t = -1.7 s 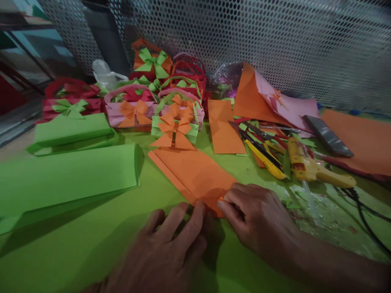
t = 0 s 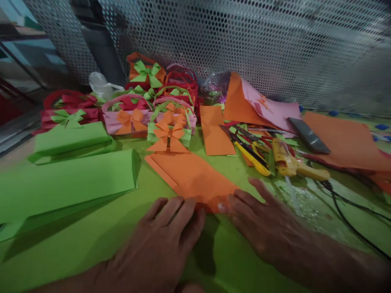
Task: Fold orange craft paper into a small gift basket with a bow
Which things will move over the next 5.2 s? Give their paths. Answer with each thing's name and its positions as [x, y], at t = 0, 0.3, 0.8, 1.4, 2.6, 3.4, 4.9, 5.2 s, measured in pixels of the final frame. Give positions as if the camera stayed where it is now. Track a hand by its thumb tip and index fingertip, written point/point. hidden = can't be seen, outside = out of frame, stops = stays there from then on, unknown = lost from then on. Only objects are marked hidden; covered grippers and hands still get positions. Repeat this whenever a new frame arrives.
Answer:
folded orange paper: [194, 180] [195, 180] [184, 183] [187, 177] [191, 179] [201, 184] [201, 187] [201, 188]
left hand: [211, 281]/[204, 218] outside/[210, 219] outside/[218, 223] outside/[228, 214] [220, 274]/[221, 216] [210, 222]/[190, 245] [202, 227]/[183, 255] [199, 231]/[183, 256]
right hand: [240, 223]/[219, 211] [253, 221]/[232, 211] [247, 212]/[232, 208] [232, 203]/[235, 205] [256, 197]/[265, 206] [229, 245]/[230, 232] [227, 247]/[222, 226] [227, 248]/[221, 225]

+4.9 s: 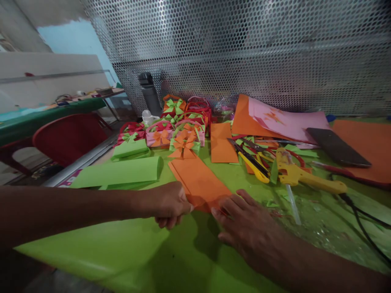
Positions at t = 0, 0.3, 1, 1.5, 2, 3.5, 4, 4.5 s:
folded orange paper: [199, 183] [199, 184] [199, 184] [198, 180] [196, 179] [193, 176] [188, 188] [190, 184]
left hand: [196, 213]/[178, 224] [194, 214]/[179, 225] [197, 208]/[179, 223] [197, 234]/[200, 212] [199, 237]/[203, 210] [198, 245]/[210, 211] [197, 255]/[209, 226] [200, 234]/[208, 204]
right hand: [216, 235]/[215, 218] [216, 236]/[214, 217] [217, 233]/[215, 218] [217, 235]/[217, 219] [214, 223]/[214, 203] [219, 212]/[218, 213] [232, 208]/[230, 209] [222, 213]/[215, 204]

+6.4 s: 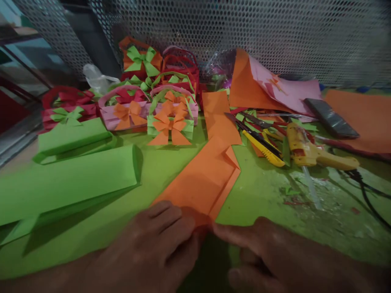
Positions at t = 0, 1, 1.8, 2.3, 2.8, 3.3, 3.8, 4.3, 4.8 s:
left hand: [195, 244]/[198, 245] [189, 209]/[186, 226] [190, 207]/[185, 224] [190, 206]/[185, 221] [185, 206]/[185, 213] [194, 221]/[193, 223] [185, 248]/[198, 226] [192, 256]/[204, 226] outside/[200, 228]
right hand: [241, 272]/[221, 266] [234, 261]/[210, 240] unknown

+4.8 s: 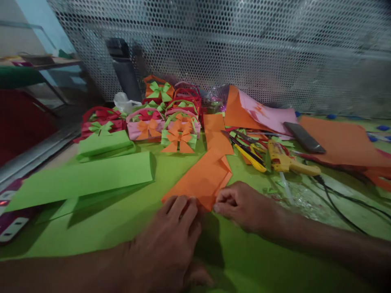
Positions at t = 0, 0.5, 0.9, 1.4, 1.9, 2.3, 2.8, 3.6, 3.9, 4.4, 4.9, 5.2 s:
folded orange paper: [201, 182] [201, 180] [199, 185] [203, 183] [209, 180] [207, 181] [203, 180] [203, 178] [201, 179] [197, 184] [203, 179] [201, 178]
left hand: [216, 278]/[200, 218] [208, 273]/[199, 213] [180, 247]/[176, 216] [199, 212]/[181, 229] [200, 212]/[181, 217] [198, 213]/[182, 216] [194, 214]/[179, 218] [192, 215]/[180, 219] [189, 213]/[174, 219] [175, 212]/[154, 220] [194, 217]/[179, 224] [194, 212]/[179, 220]
right hand: [218, 208]/[222, 216] [214, 210]/[227, 212] [215, 211]/[228, 213] [217, 212]/[226, 219] [216, 210]/[220, 212] [215, 209]/[220, 213] [204, 204]/[213, 211] [206, 206]/[211, 208] [208, 206]/[215, 210] [208, 207]/[214, 207] [206, 205]/[212, 206] [208, 202]/[211, 205]

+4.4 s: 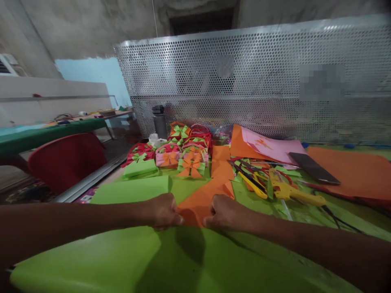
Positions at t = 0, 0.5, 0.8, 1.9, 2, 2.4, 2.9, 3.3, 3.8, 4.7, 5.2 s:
left hand: [184, 223]/[168, 227] [198, 230]/[186, 232] [200, 229]/[186, 232] [180, 221]/[164, 228] [186, 220]/[173, 226] [210, 285]/[204, 231] [207, 276]/[204, 232] [209, 286]/[203, 236] [209, 292]/[203, 235] [209, 282]/[204, 235] [206, 275]/[203, 235]
right hand: [210, 224]/[216, 225] [210, 224]/[216, 226] [212, 221]/[215, 225] [209, 223]/[220, 223] [209, 223]/[220, 223] [207, 219]/[217, 220] [199, 213]/[209, 211] [194, 208]/[203, 207] [201, 198]/[204, 201] [215, 223]/[223, 223] [219, 225]/[227, 225]

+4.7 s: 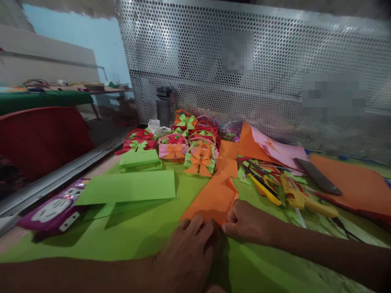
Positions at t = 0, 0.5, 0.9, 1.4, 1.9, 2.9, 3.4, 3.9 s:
folded orange paper: [212, 202] [213, 202] [212, 202] [214, 202] [214, 203] [226, 203] [223, 198] [222, 199]
left hand: outside/[217, 242] [224, 289]/[215, 241] outside/[220, 242] outside/[218, 244] [213, 243]/[211, 239] [205, 225]/[213, 220] [203, 210]/[204, 215] [206, 218]/[205, 225]
right hand: [230, 230]/[242, 232] [235, 232]/[246, 234] [234, 232]/[245, 234] [236, 233]/[245, 236] [232, 217]/[224, 209] [228, 226]/[232, 238] [228, 221]/[233, 226] [227, 230]/[225, 228]

